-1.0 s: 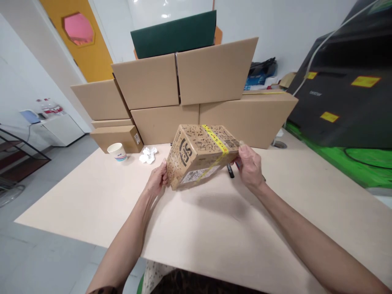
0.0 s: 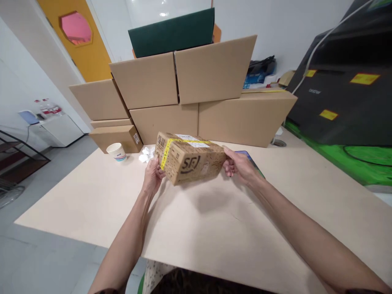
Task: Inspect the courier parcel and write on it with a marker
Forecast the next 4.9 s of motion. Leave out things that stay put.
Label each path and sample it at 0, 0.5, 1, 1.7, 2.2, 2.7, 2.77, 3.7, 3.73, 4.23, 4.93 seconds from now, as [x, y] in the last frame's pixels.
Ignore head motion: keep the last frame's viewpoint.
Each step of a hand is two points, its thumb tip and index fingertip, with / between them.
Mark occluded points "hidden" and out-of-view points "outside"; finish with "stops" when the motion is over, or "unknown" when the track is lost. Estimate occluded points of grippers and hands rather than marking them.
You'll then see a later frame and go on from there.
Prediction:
cardboard parcel with yellow tape: [190, 158] [190, 159] [191, 166] [196, 154] [199, 148] [193, 152] [193, 148] [193, 154] [192, 154] [195, 161] [198, 157]
left hand: [160, 155]/[159, 158] [158, 157]/[160, 152] [165, 159]/[162, 174] [174, 167]/[170, 160] [169, 168]/[169, 151] [158, 158]/[167, 151] [157, 158]/[164, 150] [165, 161]/[163, 149] [165, 161]/[162, 149] [170, 160]/[167, 153] [166, 164]/[169, 152]
right hand: [221, 145]/[224, 162] [218, 148]/[221, 166] [224, 145]/[229, 170] [228, 144]/[222, 153] [229, 142]/[218, 144] [227, 144]/[215, 147] [228, 143]/[216, 146] [235, 140]/[222, 143] [235, 140]/[222, 143] [227, 142]/[219, 148] [232, 139]/[223, 144]

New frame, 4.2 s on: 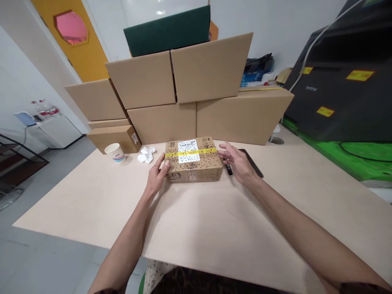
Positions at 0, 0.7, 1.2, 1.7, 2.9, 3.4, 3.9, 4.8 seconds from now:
black marker pen: [228, 168] [228, 168] [228, 168] [228, 168] [228, 168] [228, 168] [227, 162] [243, 144]
left hand: [168, 160]/[166, 153] [164, 164]/[168, 152] [166, 160]/[173, 155] [170, 163]/[174, 156] [174, 169]/[174, 158] [172, 161]/[174, 160] [172, 160]/[168, 156] [173, 161]/[174, 161]
right hand: [225, 141]/[217, 147] [229, 138]/[221, 143] [227, 140]/[216, 143] [226, 140]/[217, 145] [233, 134]/[224, 141] [225, 145]/[221, 147] [231, 168]/[221, 166] [236, 138]/[245, 141]

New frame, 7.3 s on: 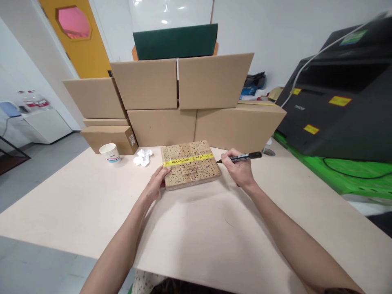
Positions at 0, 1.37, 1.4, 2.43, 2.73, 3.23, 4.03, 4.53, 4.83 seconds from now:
cardboard parcel with yellow tape: [190, 164] [190, 165] [190, 165] [195, 174] stops
black marker pen: [240, 158] [234, 169] [233, 172] [228, 186] stops
black smartphone: [249, 176] [249, 176] [249, 176] [244, 171] [258, 167] [307, 217] [269, 205] [260, 201] [255, 199]
left hand: [173, 166]/[174, 166] [171, 162]/[174, 167] [171, 162]/[174, 167] [158, 163]/[146, 153] [191, 175]/[185, 160] [220, 194]/[211, 175] [210, 190]/[199, 167] [208, 188]/[198, 165] [207, 187]/[199, 166]
right hand: [221, 157]/[225, 164] [227, 167]/[223, 168] [228, 171]/[222, 170] [232, 171]/[242, 165] [240, 161]/[240, 160] [224, 178]/[219, 164] [216, 180]/[210, 163] [210, 179]/[206, 160] [209, 178]/[205, 161]

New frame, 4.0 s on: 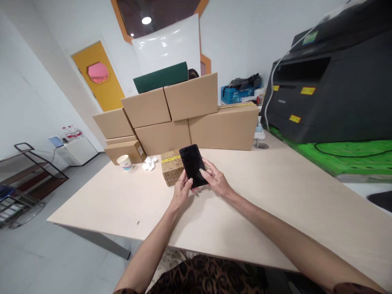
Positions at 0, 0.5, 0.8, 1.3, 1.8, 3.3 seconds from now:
black smartphone: [194, 166] [191, 165] [193, 166] [192, 164] [193, 165] [222, 163]
left hand: [195, 178]/[191, 164] [193, 177]/[190, 163] [193, 177]/[191, 164] [193, 176]/[191, 162] [194, 176]/[191, 162] [181, 172]/[179, 164]
right hand: [200, 171]/[199, 160] [197, 171]/[197, 158] [197, 171]/[197, 160] [198, 169]/[197, 158] [198, 169]/[197, 158] [223, 165]/[232, 167]

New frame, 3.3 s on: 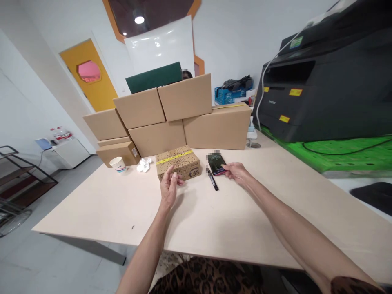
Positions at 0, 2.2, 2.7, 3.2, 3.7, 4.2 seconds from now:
cardboard parcel with yellow tape: [178, 164] [179, 168] [181, 167] [183, 162] [193, 161] [186, 164]
black smartphone: [217, 163] [209, 171] stops
left hand: [176, 174]/[174, 166] [153, 169]/[150, 162] [158, 167]/[165, 164] [159, 171]/[174, 174] [155, 168]/[166, 163] [165, 170]/[164, 163]
right hand: [218, 165]/[226, 167] [200, 150]/[197, 148] [201, 148]/[197, 152] [196, 157]/[188, 147] [209, 139]/[209, 136] [203, 149]/[204, 149]

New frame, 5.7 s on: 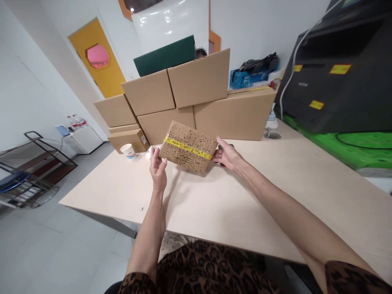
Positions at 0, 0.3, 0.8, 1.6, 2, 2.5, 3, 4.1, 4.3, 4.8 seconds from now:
cardboard parcel with yellow tape: [188, 149] [187, 148] [187, 149] [189, 153] [191, 152] [189, 150] [188, 151] [193, 155] stops
left hand: [166, 159]/[159, 148] [166, 159]/[154, 146] [165, 157]/[158, 148] [159, 155]/[161, 164] [164, 155]/[164, 165] [159, 154]/[164, 159] [157, 154]/[164, 158] [173, 160]/[169, 148] [171, 158]/[167, 147] [164, 156]/[167, 149]
right hand: [215, 137]/[212, 141] [212, 138]/[212, 139] [210, 142]/[211, 139] [212, 139]/[211, 135] [214, 135]/[214, 133] [215, 136]/[215, 144] [215, 138]/[214, 144] unknown

